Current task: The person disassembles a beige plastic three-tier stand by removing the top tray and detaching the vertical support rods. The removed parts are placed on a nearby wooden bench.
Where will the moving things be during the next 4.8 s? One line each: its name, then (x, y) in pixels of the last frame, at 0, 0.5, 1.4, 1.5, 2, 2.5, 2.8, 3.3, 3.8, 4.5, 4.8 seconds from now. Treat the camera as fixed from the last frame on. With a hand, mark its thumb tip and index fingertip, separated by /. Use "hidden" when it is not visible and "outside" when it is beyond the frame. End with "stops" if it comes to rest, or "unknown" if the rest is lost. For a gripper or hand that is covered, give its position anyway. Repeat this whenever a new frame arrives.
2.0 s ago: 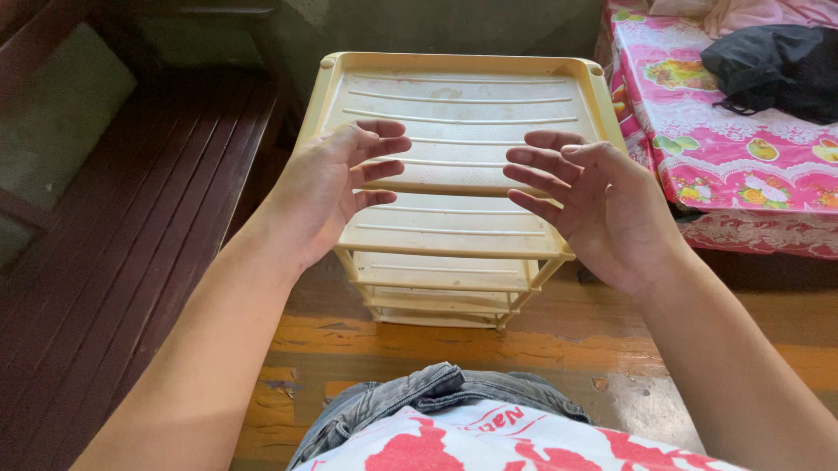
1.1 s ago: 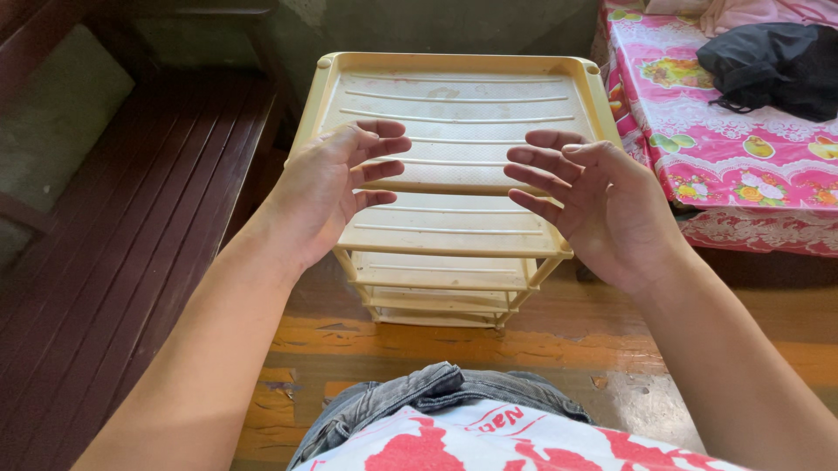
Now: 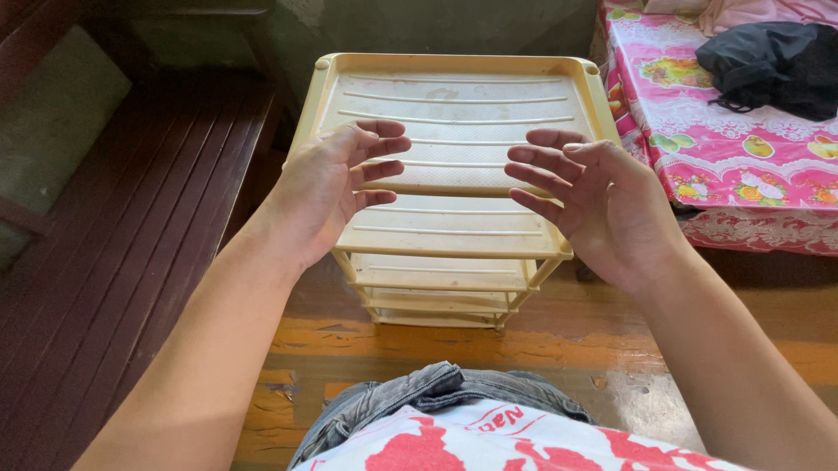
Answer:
beige plastic tiered stand: (449, 184) (449, 184) (442, 202) (444, 200) (455, 194) (449, 176) (448, 178) (469, 216) (481, 233) (477, 241) (471, 240)
left hand: (368, 137)/(397, 134) (367, 139)/(395, 139) (304, 196)/(310, 193) (302, 190)/(298, 184) (317, 180)/(315, 196) (376, 190)/(380, 209) (394, 212)/(400, 226) (411, 256)/(417, 262) (413, 254)/(425, 256) (415, 273)/(416, 268) (431, 286)/(431, 284)
right hand: (577, 151)/(534, 138) (574, 158)/(534, 144) (479, 233)/(462, 240) (476, 222)/(461, 230) (452, 213)/(441, 212) (498, 170)/(479, 172) (513, 179)/(499, 181) (535, 256)/(527, 255) (473, 298)/(475, 276) (458, 304)/(487, 281) (470, 314)/(449, 296)

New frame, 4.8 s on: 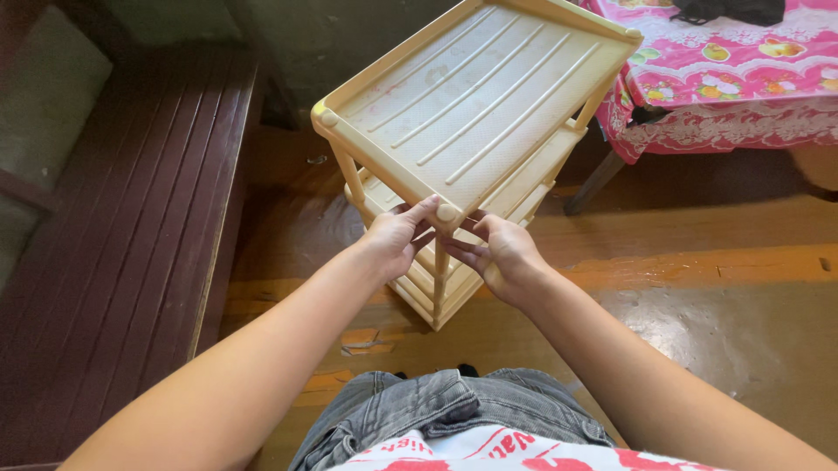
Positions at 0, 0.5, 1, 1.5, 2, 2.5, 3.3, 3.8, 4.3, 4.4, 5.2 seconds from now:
left hand: (433, 200)/(433, 201) (454, 199)/(455, 208) (456, 199)/(454, 218) (456, 202)/(459, 215) (454, 249)/(459, 230) (454, 242)/(460, 229) (458, 249)/(460, 235) (464, 247)/(463, 237) (461, 249)/(469, 236) (460, 232)/(473, 228) (466, 250)/(470, 239)
right hand: (472, 220)/(452, 209) (440, 239)/(445, 217) (446, 242)/(445, 237) (447, 243)/(444, 231) (466, 205)/(459, 233) (450, 206)/(450, 235) (467, 200)/(458, 235) (476, 199)/(471, 232) (477, 201)/(470, 234) (476, 201)/(468, 234) (483, 203)/(473, 228)

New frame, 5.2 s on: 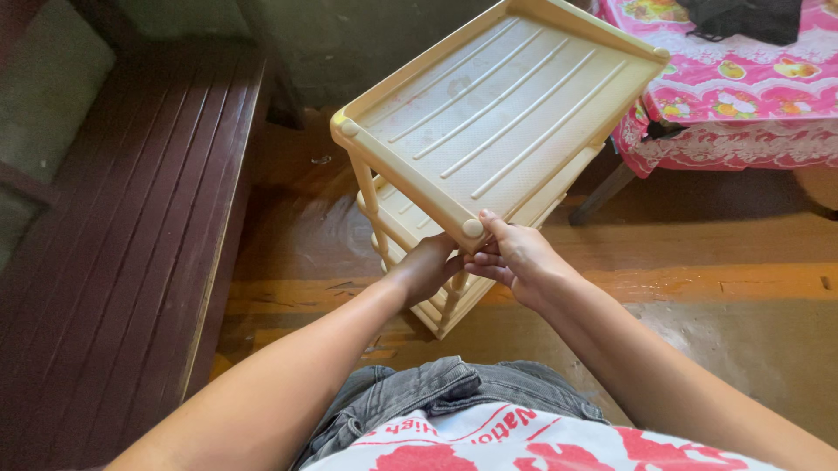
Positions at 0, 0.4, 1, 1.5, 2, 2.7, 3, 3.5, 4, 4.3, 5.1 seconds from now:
left hand: (465, 258)/(469, 246) (465, 255)/(473, 240) (450, 225)/(454, 227) (476, 269)/(490, 218) (479, 269)/(512, 263) (477, 245)/(461, 201) (466, 221)/(474, 231) (467, 215)/(470, 233) (466, 212)/(478, 240) (467, 220)/(476, 241) (479, 208)/(486, 227)
right hand: (484, 212)/(473, 236) (481, 207)/(475, 231) (491, 255)/(481, 238) (457, 263)/(461, 255) (462, 270)/(455, 258) (479, 251)/(474, 253) (474, 224)/(452, 237) (463, 237)/(450, 235) (462, 237)/(453, 240) (471, 245)/(458, 236) (461, 279)/(441, 271)

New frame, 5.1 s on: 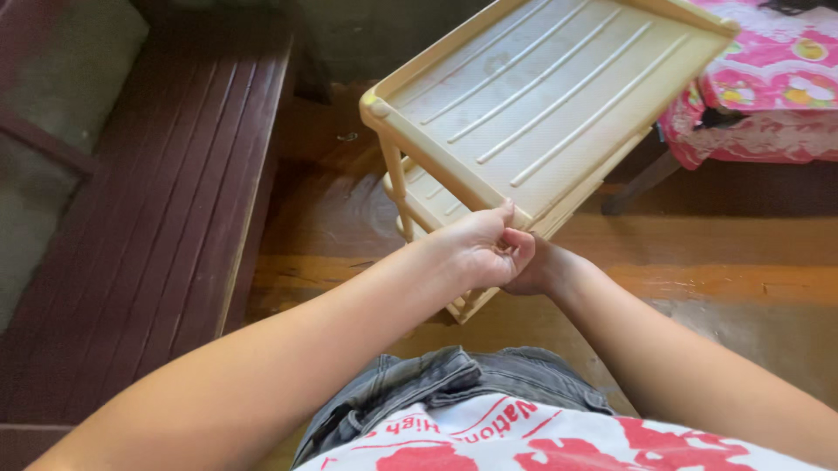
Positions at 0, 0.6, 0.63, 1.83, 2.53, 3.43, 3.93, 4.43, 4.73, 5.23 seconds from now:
beige plastic tiered stand: (526, 144) (508, 143) (506, 140) (554, 184) (561, 184) (559, 190) (533, 192) stops
left hand: (511, 200)/(517, 221) (396, 129)/(400, 134) (389, 126)/(392, 131) (462, 229)/(460, 223) (492, 246)/(490, 236) (495, 248)/(490, 238) (453, 237)/(449, 237) (451, 244)/(449, 239) (455, 242)/(458, 234) (423, 184)/(435, 198)
right hand: (488, 272)/(467, 263) (484, 245)/(484, 228) (482, 243)/(484, 226) (662, 239)/(667, 243) (686, 243)/(706, 246) (668, 261)/(676, 258) (630, 274)/(633, 265) (641, 292)/(628, 283) (655, 276)/(617, 279) (642, 261)/(647, 261)

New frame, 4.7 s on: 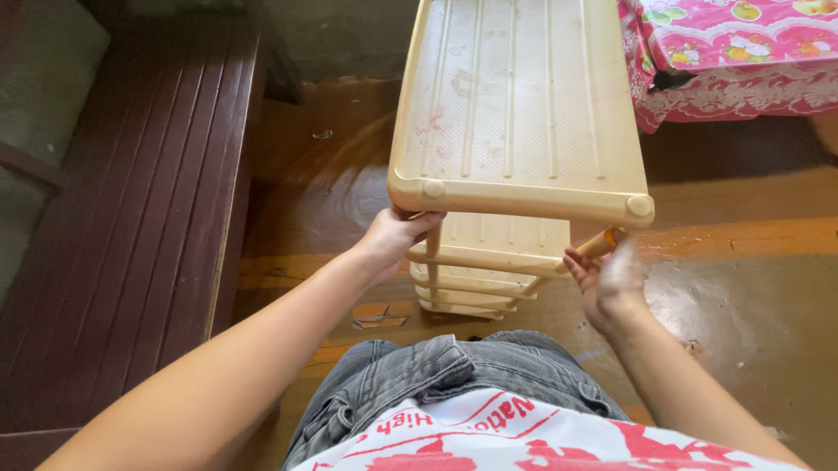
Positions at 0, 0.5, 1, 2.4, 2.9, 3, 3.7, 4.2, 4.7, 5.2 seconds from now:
beige plastic tiered stand: (507, 154) (507, 152) (482, 126) (495, 133) (517, 129) (514, 128) (501, 132) (506, 155) (508, 155) (524, 155)
left hand: (438, 213)/(440, 207) (400, 160)/(414, 175) (417, 187)/(430, 192) (467, 185)/(454, 197) (468, 116)/(468, 139) (463, 154)/(464, 170) (422, 111)/(425, 118) (502, 184)/(509, 189) (399, 115)/(398, 116) (445, 175)/(446, 182)
right hand: (628, 225)/(595, 234) (616, 213)/(621, 213) (635, 134)/(622, 130) (463, 204)/(465, 212) (476, 205)/(480, 214) (468, 211)/(477, 221) (466, 211)/(474, 205) (616, 224)/(618, 206) (545, 232)/(538, 231) (669, 205)/(631, 204)

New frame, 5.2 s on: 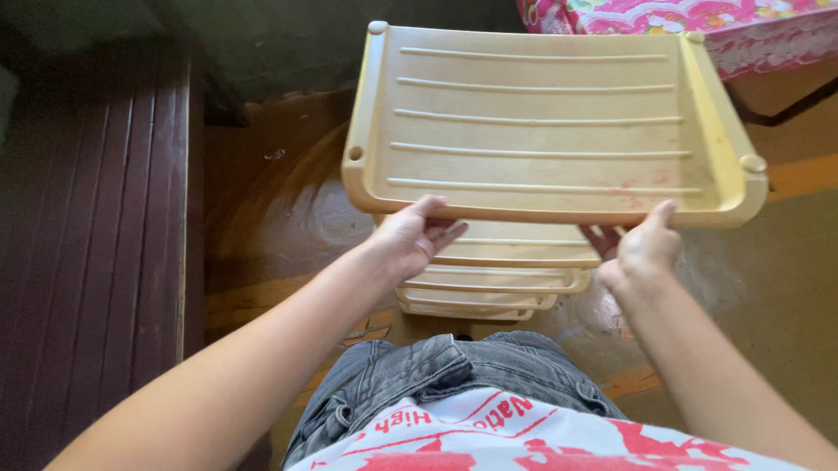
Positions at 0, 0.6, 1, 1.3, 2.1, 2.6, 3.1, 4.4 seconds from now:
beige plastic tiered stand: (524, 170) (552, 177) (523, 169) (516, 168) (508, 168) (521, 166) (514, 172) (489, 160)
left hand: (445, 198)/(445, 204) (395, 147)/(415, 165) (393, 181)/(407, 201) (431, 220)/(449, 225) (454, 264)/(460, 253) (457, 269)/(456, 257) (438, 244)/(450, 236) (472, 206)/(469, 216)
right hand: (673, 211)/(632, 210) (569, 204)/(564, 207) (556, 201)/(545, 206) (573, 178)/(558, 182) (489, 238)/(478, 245) (493, 252)/(481, 247) (524, 263)/(512, 258) (498, 287)/(491, 258)

